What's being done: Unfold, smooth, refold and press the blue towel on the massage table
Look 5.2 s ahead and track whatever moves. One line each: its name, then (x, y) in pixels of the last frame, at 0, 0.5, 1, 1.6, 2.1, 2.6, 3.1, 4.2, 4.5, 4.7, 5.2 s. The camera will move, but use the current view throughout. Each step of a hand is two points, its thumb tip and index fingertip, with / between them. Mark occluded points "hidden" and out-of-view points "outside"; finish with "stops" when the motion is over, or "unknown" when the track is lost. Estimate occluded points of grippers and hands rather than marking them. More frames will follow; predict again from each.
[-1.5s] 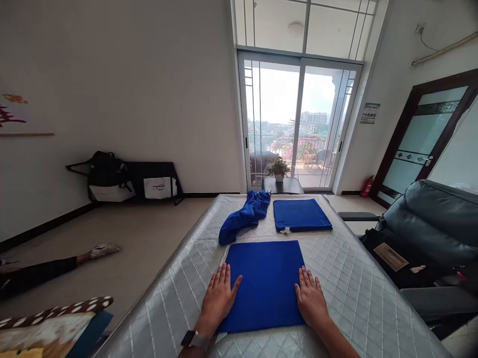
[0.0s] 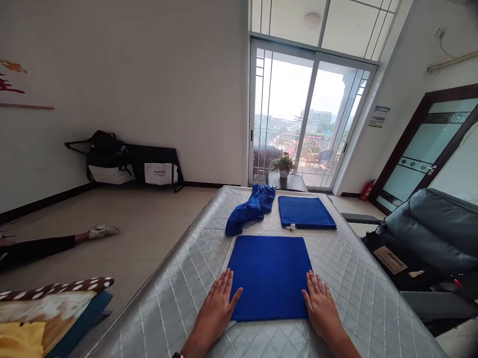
left hand: (237, 292)/(234, 270) (295, 322)/(292, 289) (275, 322)/(273, 293) unknown
right hand: (304, 292)/(307, 275) (304, 299)/(306, 282) (305, 301)/(307, 283) (306, 300)/(308, 282) (299, 274)/(303, 261) (303, 280)/(303, 265) (301, 278)/(303, 264) (299, 259)/(301, 247) stops

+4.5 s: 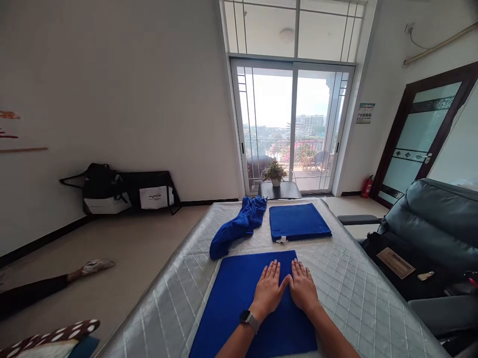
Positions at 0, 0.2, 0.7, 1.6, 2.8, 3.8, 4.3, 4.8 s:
left hand: (286, 279)/(281, 264) (264, 279)/(258, 264) (238, 280)/(229, 268) (236, 281)/(226, 268) (247, 266)/(239, 255) (239, 266)/(230, 257) (242, 266)/(235, 255) (292, 268)/(288, 255)
right hand: (290, 276)/(292, 262) (289, 275)/(292, 261) (289, 276)/(293, 261) (287, 263)/(290, 251) (288, 263)/(291, 251) (288, 269)/(292, 256) (288, 271)/(292, 258) (291, 273)/(292, 259)

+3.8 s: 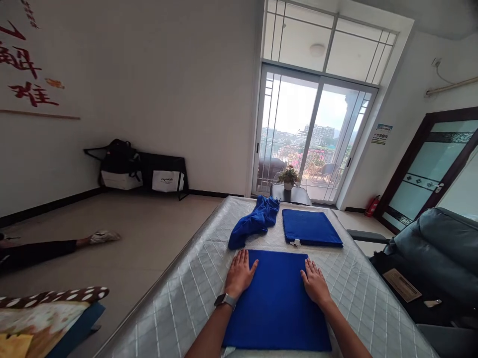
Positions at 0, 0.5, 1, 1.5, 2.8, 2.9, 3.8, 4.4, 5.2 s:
left hand: (257, 261)/(247, 250) (260, 261)/(252, 249) (306, 271)/(302, 259) (254, 263)/(248, 252) (291, 266)/(285, 255) (303, 268)/(298, 258) (253, 262)/(245, 251) (243, 258)/(243, 250) (277, 284)/(271, 267)

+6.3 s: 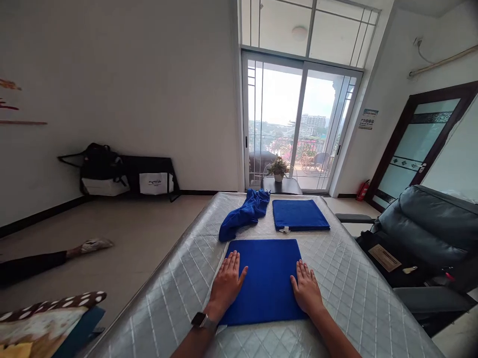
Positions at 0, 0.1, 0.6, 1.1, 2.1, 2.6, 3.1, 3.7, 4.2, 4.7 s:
left hand: (249, 270)/(242, 255) (266, 276)/(261, 259) (280, 283)/(277, 264) (236, 290)/(228, 272) (297, 320)/(297, 289) (234, 336)/(226, 304) (231, 330)/(222, 305) (291, 275)/(288, 258) (240, 272)/(232, 257) (240, 271)/(231, 258)
right hand: (292, 278)/(297, 263) (292, 278)/(297, 263) (293, 278)/(297, 264) (294, 279)/(297, 264) (297, 305)/(297, 287) (298, 302)/(300, 284) (298, 291)/(299, 276) (293, 272)/(292, 259) (292, 270)/(294, 257) (289, 251)/(292, 241)

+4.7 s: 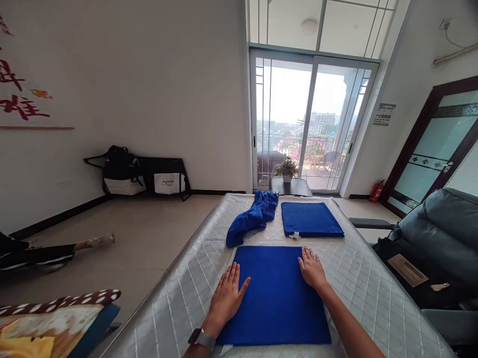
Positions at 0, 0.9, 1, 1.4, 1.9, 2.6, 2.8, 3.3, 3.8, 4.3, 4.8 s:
left hand: (247, 282)/(239, 266) (309, 261)/(305, 249) (304, 261)/(299, 249) (266, 256)/(260, 245) (254, 253)/(245, 246) (289, 267)/(283, 253) (265, 264)/(258, 250) (255, 264)/(245, 251) (282, 267)/(274, 252) (279, 272)/(272, 257) (250, 268)/(243, 254)
right hand: (300, 260)/(303, 248) (304, 265)/(301, 250) (303, 263)/(302, 250) (301, 260)/(303, 248) (301, 260)/(304, 248) (302, 261)/(303, 248) (301, 260)/(303, 248) (302, 261)/(304, 249) (301, 271)/(304, 257) (301, 270)/(304, 257) (302, 266)/(304, 253)

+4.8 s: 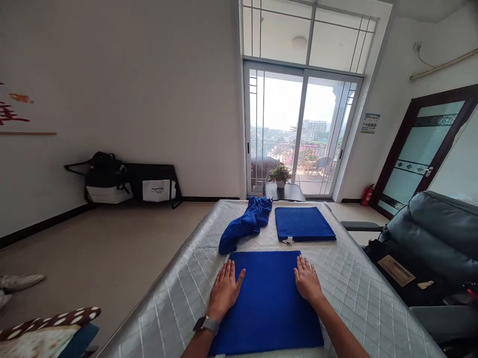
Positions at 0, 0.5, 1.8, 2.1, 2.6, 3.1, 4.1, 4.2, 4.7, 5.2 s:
left hand: (243, 274)/(236, 261) (256, 273)/(248, 260) (250, 259)/(241, 250) (255, 257)/(247, 248) (292, 272)/(287, 259) (247, 271)/(240, 258) (300, 292)/(297, 273) (302, 292)/(300, 273) (245, 290)/(237, 273) (242, 290)/(233, 274)
right hand: (295, 270)/(297, 257) (293, 263)/(297, 252) (294, 266)/(297, 254) (294, 270)/(297, 258) (295, 272)/(297, 258) (294, 270)/(297, 258) (298, 287)/(296, 271) (298, 288)/(295, 272) (296, 284)/(299, 269) (297, 292)/(300, 275)

